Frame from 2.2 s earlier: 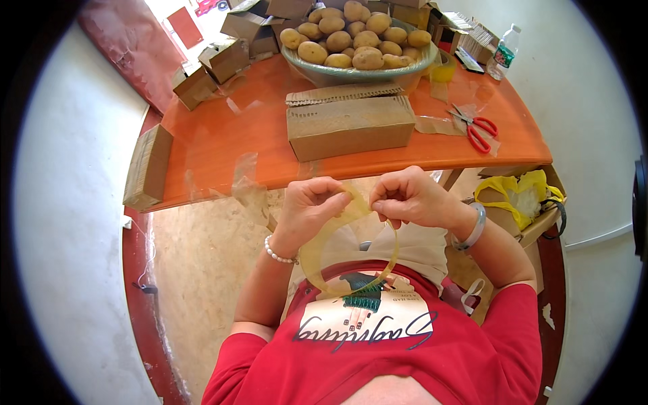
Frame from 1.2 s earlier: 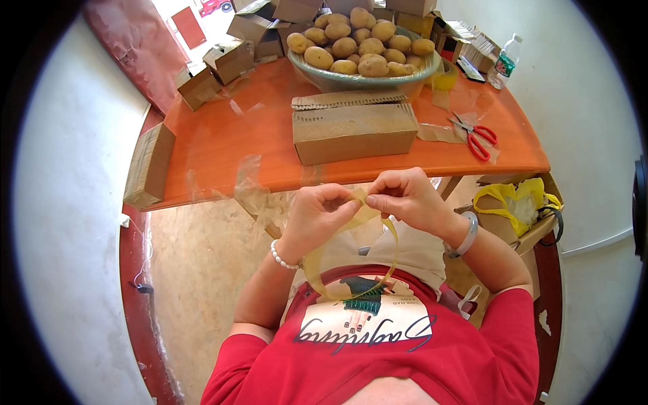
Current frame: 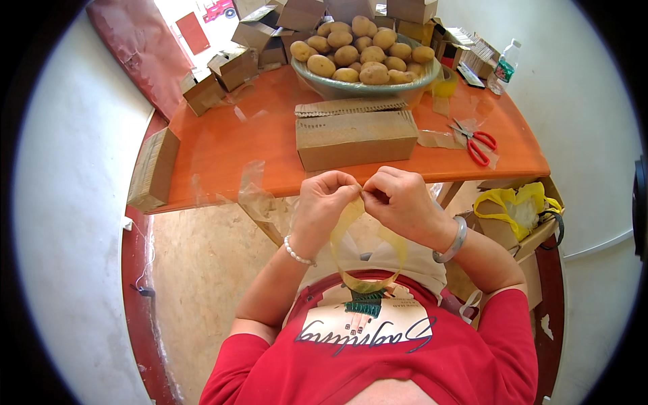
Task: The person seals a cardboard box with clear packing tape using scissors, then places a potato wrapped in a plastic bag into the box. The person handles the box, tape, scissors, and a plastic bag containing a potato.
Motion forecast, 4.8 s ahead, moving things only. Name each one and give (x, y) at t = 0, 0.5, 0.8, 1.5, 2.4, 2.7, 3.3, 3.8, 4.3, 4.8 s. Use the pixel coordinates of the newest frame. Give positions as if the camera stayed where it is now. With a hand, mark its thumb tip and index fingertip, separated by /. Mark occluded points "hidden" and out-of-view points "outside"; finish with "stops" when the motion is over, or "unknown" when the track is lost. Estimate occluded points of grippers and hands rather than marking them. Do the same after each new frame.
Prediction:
yellowish clear tape strip: (349, 216) (358, 205) (363, 201) (373, 212) (372, 222) (370, 219) (373, 219) (373, 219) (374, 218) (380, 214)
right hand: (368, 195)/(372, 193) (379, 186)/(380, 183) (378, 185)/(377, 179) (371, 183)/(372, 179) (371, 186)/(366, 187) (371, 184)/(365, 186) (370, 183)/(365, 185) (371, 181)/(365, 184) stops

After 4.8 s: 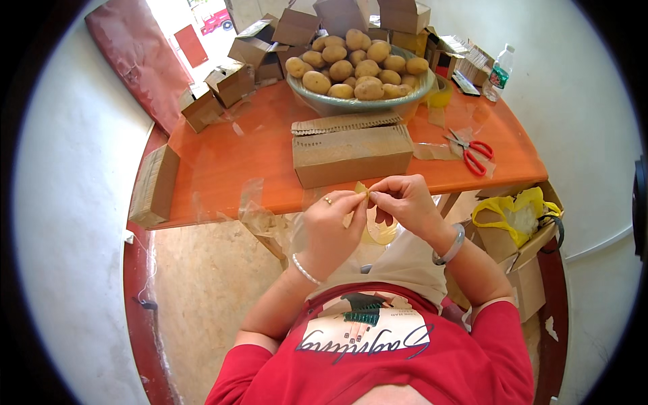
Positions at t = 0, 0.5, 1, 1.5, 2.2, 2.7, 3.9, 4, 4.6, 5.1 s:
yellowish clear tape strip: (378, 229) (371, 225) (370, 225) (370, 232) (369, 231) (371, 231) (364, 226) stops
right hand: (372, 194)/(367, 198) (373, 198)/(370, 200) (370, 201)/(367, 199) (372, 205)/(366, 207) (371, 201)/(364, 207) (370, 202)/(366, 208) (370, 206)/(367, 204) stops

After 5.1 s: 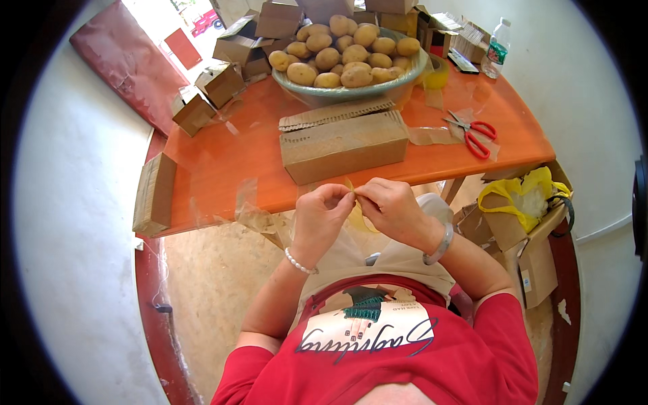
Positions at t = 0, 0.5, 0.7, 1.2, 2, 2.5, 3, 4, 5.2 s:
yellowish clear tape strip: (358, 218) (364, 218) (371, 222) (372, 222) (368, 222) (370, 229) (377, 234) (382, 239) (395, 230)
left hand: (351, 197)/(349, 196) (355, 195)/(354, 193) (358, 195)/(358, 194) (364, 194)/(366, 197) (365, 196)/(367, 197) (362, 199)/(364, 202) (365, 206)/(363, 203) (379, 207)/(377, 208) (386, 203)/(384, 202)
right hand: (362, 199)/(362, 198) (368, 197)/(366, 195) (371, 197)/(368, 197) (376, 199)/(375, 201) (372, 203)/(371, 198) (371, 204)/(366, 201) (372, 200)/(368, 204) (389, 209)/(382, 211) (395, 205)/(397, 204)

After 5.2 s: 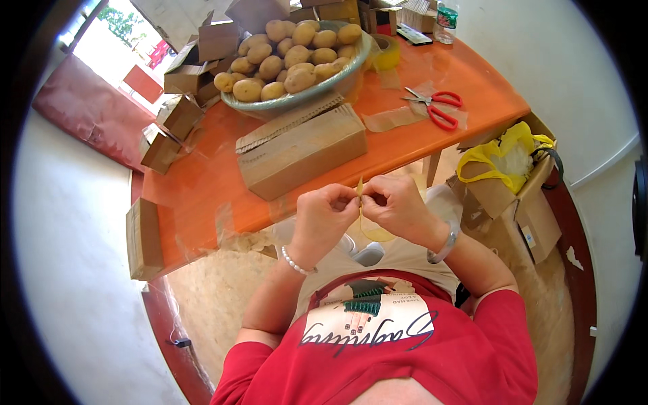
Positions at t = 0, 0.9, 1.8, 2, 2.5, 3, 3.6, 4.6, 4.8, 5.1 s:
yellowish clear tape strip: (372, 225) (381, 225) (373, 224) (371, 225) (376, 224) (379, 229) (383, 225) (392, 196) stops
left hand: (356, 200)/(355, 199) (361, 195)/(364, 196) (363, 198)/(365, 199) (363, 197)/(366, 198) (362, 196)/(364, 195) (361, 197)/(363, 198) (368, 201)/(370, 197) (359, 178)/(357, 168) (370, 181)/(365, 177) (383, 175)/(381, 175)
right hand: (365, 200)/(368, 199) (372, 196)/(370, 198) (373, 200)/(374, 196) (374, 198)/(373, 197) (371, 194)/(368, 195) (370, 207)/(368, 204) (388, 206)/(382, 200) (395, 191)/(393, 178) (396, 191)/(394, 176) (399, 188)/(395, 169)

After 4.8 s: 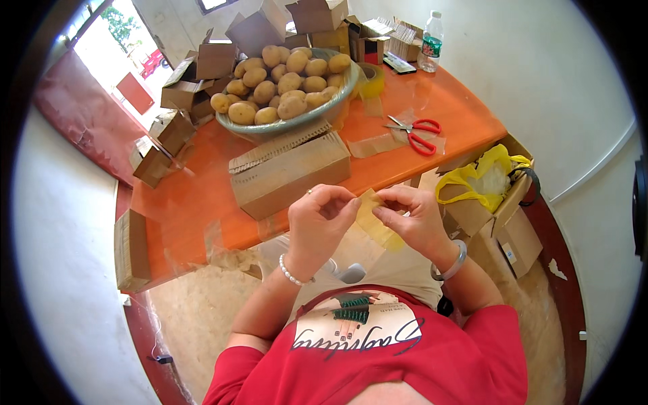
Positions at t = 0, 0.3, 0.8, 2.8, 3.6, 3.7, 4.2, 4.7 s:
yellowish clear tape strip: (376, 219) (375, 216) (366, 208) (369, 207) (371, 218) (370, 214) (364, 210) (367, 208)
left hand: (354, 203)/(349, 199) (366, 198)/(364, 198) stops

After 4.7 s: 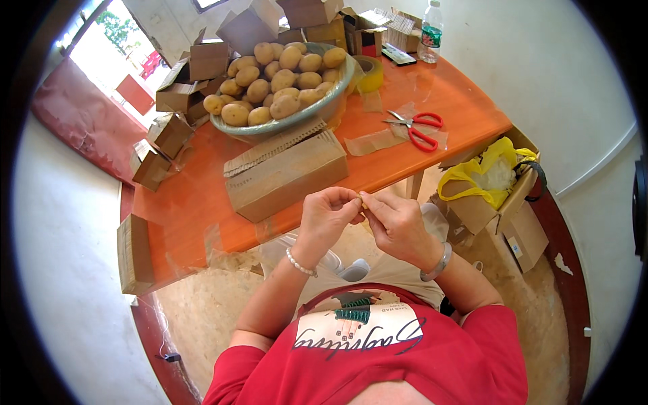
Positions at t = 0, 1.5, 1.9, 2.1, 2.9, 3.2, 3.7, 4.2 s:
yellowish clear tape strip: (364, 209) (381, 228) (384, 227) (380, 232) (378, 230) (363, 222) (351, 204) (357, 201)
left hand: (360, 199)/(361, 202) (362, 205)/(370, 206) (354, 200)/(364, 201) (357, 205)/(366, 203) (354, 205)/(364, 204) (349, 198)/(356, 194) (319, 163)/(327, 152) (343, 184)/(357, 187)
right hand: (369, 214)/(363, 194) (396, 201)/(383, 187) (394, 199)/(382, 186) (392, 202)/(378, 189) (382, 202)/(370, 192) (376, 207)/(365, 183) (382, 209)/(380, 208) (385, 206)/(382, 198)

